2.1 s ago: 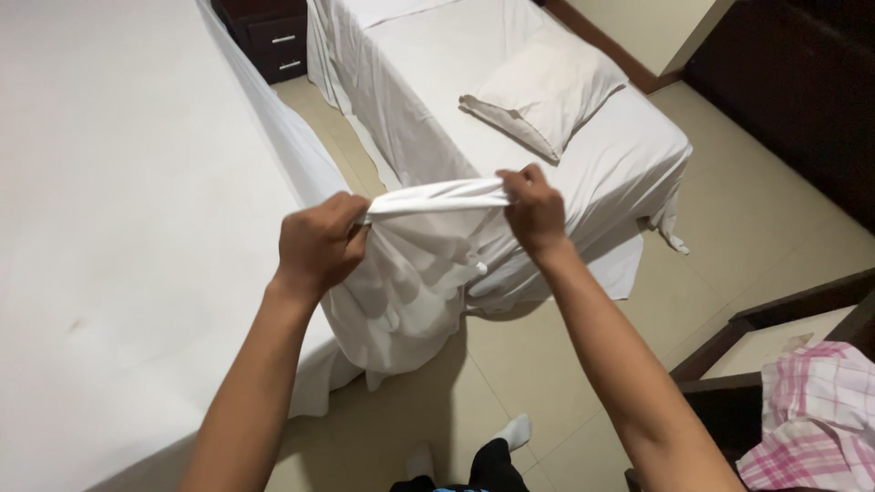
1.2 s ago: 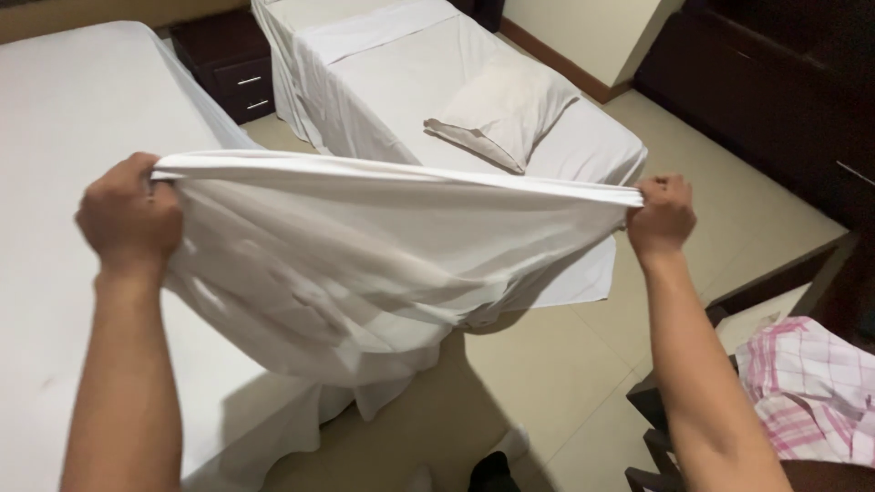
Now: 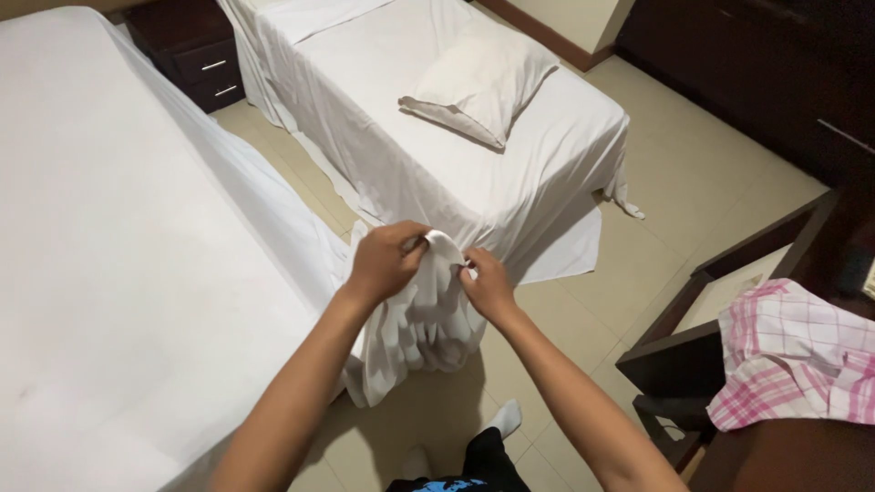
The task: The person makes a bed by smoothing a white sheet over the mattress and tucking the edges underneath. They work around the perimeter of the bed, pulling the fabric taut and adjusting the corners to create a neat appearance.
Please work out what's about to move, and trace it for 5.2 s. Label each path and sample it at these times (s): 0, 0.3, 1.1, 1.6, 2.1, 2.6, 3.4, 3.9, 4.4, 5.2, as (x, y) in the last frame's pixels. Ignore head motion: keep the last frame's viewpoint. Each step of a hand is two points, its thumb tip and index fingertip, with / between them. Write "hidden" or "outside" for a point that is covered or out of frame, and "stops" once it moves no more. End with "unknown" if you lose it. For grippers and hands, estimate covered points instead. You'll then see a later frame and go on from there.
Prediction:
white flat bed sheet: (421, 314) (402, 298) (418, 316) (393, 304) (381, 296) (394, 312) (387, 317) (378, 287) (378, 311) (410, 296)
left hand: (425, 243)/(431, 232) (309, 219)/(312, 216) (421, 270)/(412, 219) (353, 224)/(355, 217) (283, 223)/(288, 214) (401, 262)/(380, 214) (367, 263)/(362, 262) (396, 314)/(398, 294) (307, 275)/(312, 276) (399, 289)/(410, 275)
right hand: (459, 268)/(461, 259) (589, 191)/(581, 186) (450, 228)/(446, 219) (455, 251)/(451, 240) (496, 211)/(495, 210) (443, 225)/(451, 217) (395, 298)/(397, 274) (403, 320)/(402, 317) (438, 336)/(435, 315) (452, 310)/(452, 298)

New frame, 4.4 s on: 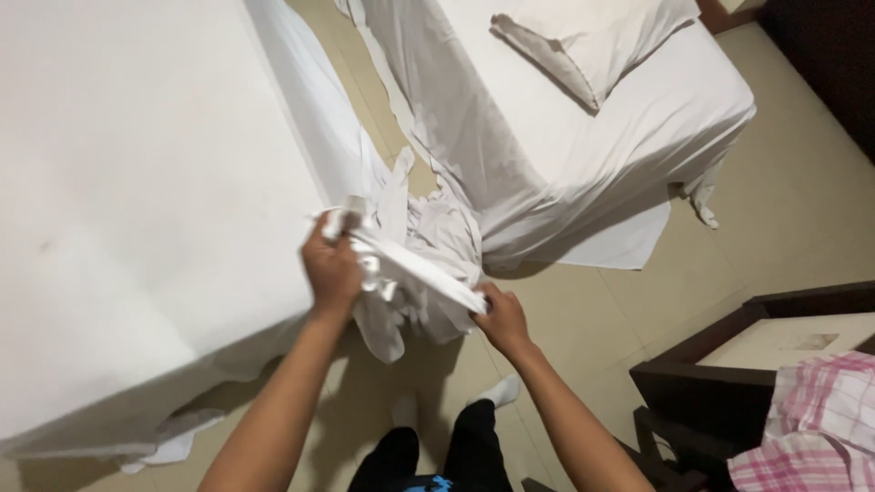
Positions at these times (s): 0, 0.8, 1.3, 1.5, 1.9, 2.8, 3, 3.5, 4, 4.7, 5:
white flat bed sheet: (417, 273) (462, 273) (397, 277) (372, 258) (375, 232) (477, 321) (472, 313) (446, 301) (407, 304) (363, 300) (408, 315)
left hand: (351, 218)/(356, 218) (453, 265)/(470, 252) (354, 157)/(372, 128) (258, 121)/(276, 85) (115, 28)/(121, 11) (543, 278)/(514, 226) (495, 243)/(494, 226) (452, 251)/(447, 233) (389, 239)/(376, 223) (308, 223)/(291, 216) (347, 302)/(340, 284)
right hand: (472, 313)/(475, 290) (503, 300)/(507, 287) (424, 279)/(421, 269) (436, 245)/(438, 228) (550, 222)/(552, 201) (530, 220)/(527, 196) (525, 239)/(528, 220) (498, 242)/(497, 238) (436, 319)/(438, 310) (379, 315)/(382, 310) (545, 236)/(540, 237)

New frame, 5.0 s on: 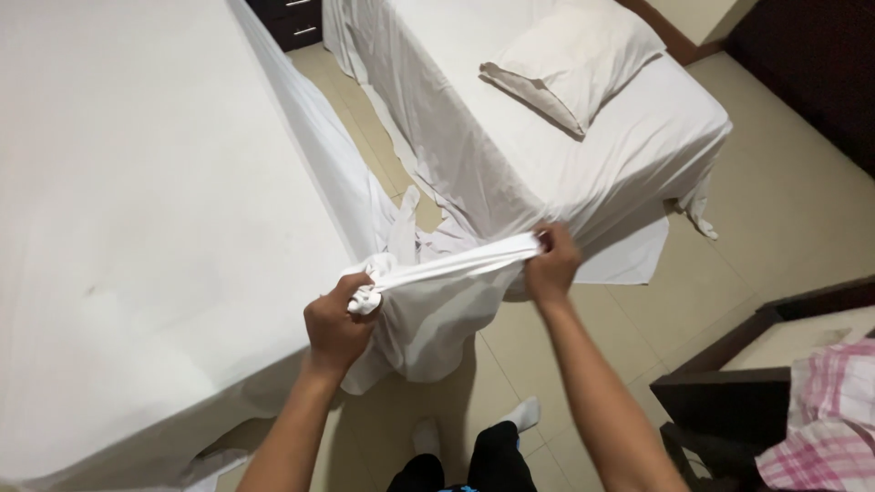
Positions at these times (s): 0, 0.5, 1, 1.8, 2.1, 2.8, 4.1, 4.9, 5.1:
white flat bed sheet: (427, 307) (427, 279) (419, 274) (437, 313) (442, 314) (459, 283) (466, 303) (459, 311) (461, 300)
left hand: (374, 296)/(367, 279) (304, 241)/(287, 233) (256, 204)/(243, 197) (451, 244)/(452, 228) (469, 259)/(459, 239) (325, 222)/(327, 204) (422, 269)/(426, 258) (439, 267)/(447, 256) (412, 234)/(413, 233)
right hand: (542, 233)/(538, 234) (695, 184)/(687, 197) (720, 226)/(717, 221) (463, 260)/(458, 226) (500, 249)/(492, 241) (703, 184)/(690, 201) (617, 217)/(607, 202) (564, 240)/(556, 226) (582, 245)/(582, 234)

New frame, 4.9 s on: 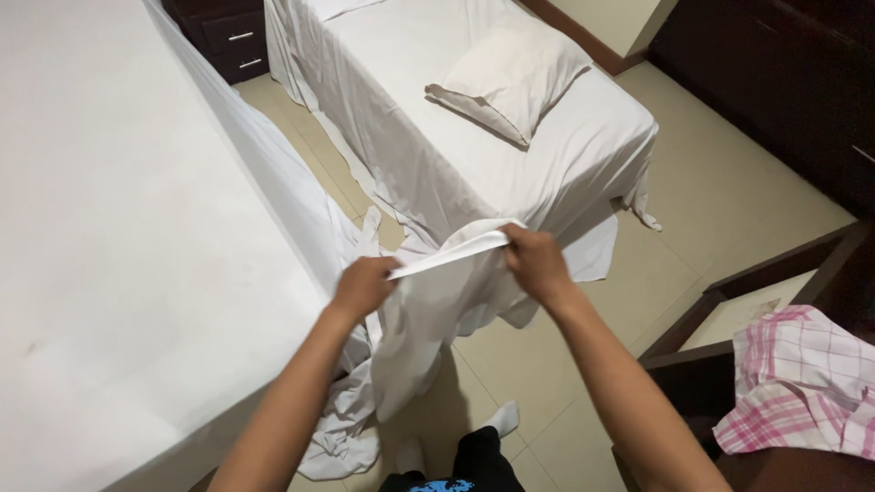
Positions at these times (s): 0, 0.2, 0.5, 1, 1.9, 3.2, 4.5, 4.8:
white flat bed sheet: (417, 321) (418, 311) (419, 339) (422, 301) (419, 345) (380, 436) outside outside
left hand: (394, 281)/(401, 270) (364, 252)/(366, 251) (452, 252)/(454, 244) (356, 235)/(362, 226) (428, 279)/(437, 267) outside/(453, 475) outside outside
right hand: (506, 243)/(497, 230) (524, 246)/(523, 236) (467, 262)/(463, 247) (525, 233)/(525, 218) (454, 264)/(459, 240) outside/(474, 458) outside outside

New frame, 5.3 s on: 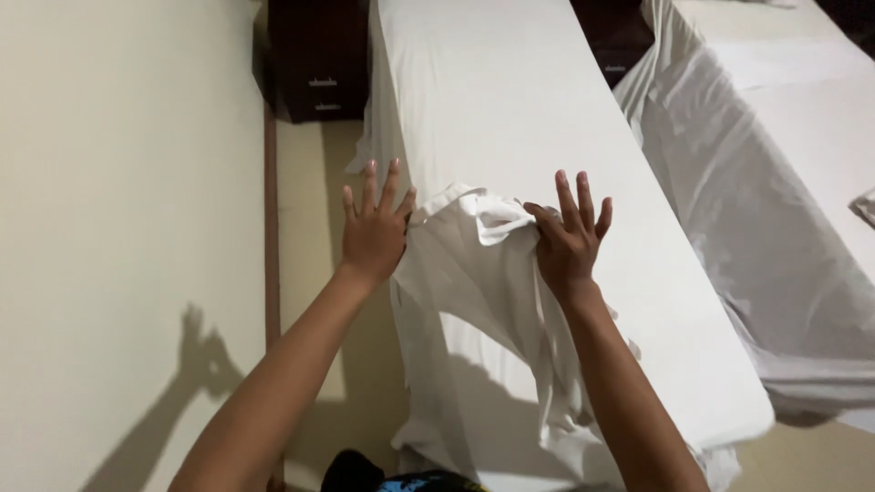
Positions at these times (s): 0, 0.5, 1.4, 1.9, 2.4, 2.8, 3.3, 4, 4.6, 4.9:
white flat bed sheet: (485, 301) (408, 124) outside outside (420, 10) outside (462, 31) (445, 32) (431, 63) (418, 21)
left hand: (400, 220)/(411, 191) (350, 77)/(362, 56) outside outside outside outside (392, 8)/(396, 3) (380, 12)/(394, 11) (340, 47)/(342, 49) (370, 2)/outside
right hand: (542, 210)/(527, 205) (464, 49)/(457, 45) outside outside outside outside (399, 43)/(412, 38) (380, 36)/(380, 35) (338, 70)/(341, 73) (360, 21)/(368, 16)

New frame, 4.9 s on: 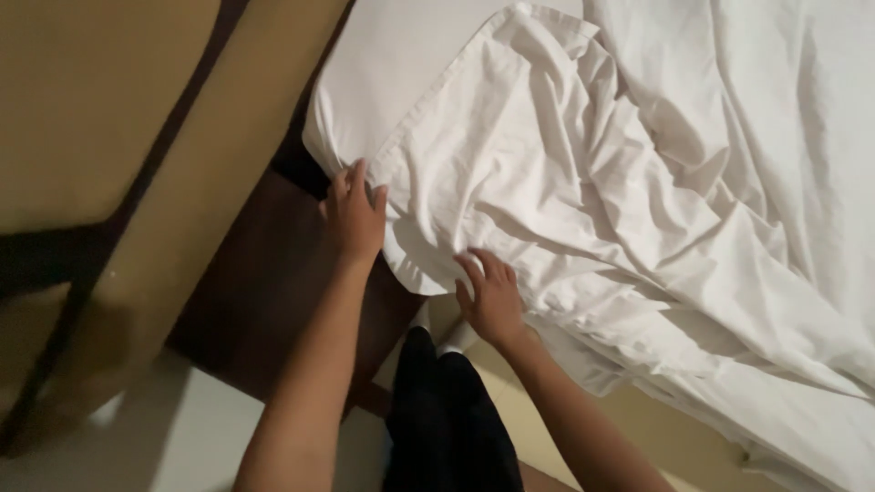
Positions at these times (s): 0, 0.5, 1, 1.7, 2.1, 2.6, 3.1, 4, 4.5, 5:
white flat bed sheet: (615, 205) (639, 197) (698, 219) (742, 256) (746, 253) (746, 282) (724, 346) outside stops
left hand: (383, 189)/(363, 163) (306, 207)/(295, 197) (564, 317)/(581, 290) (710, 362)/(715, 351) (713, 357)/(720, 340) (725, 404)/(729, 392) outside outside outside outside
right hand: (458, 283)/(458, 256) (463, 277)/(460, 243) (645, 357)/(669, 335) (741, 391)/(761, 367) (754, 358)/(758, 348) (755, 403)/(754, 404) outside outside outside outside

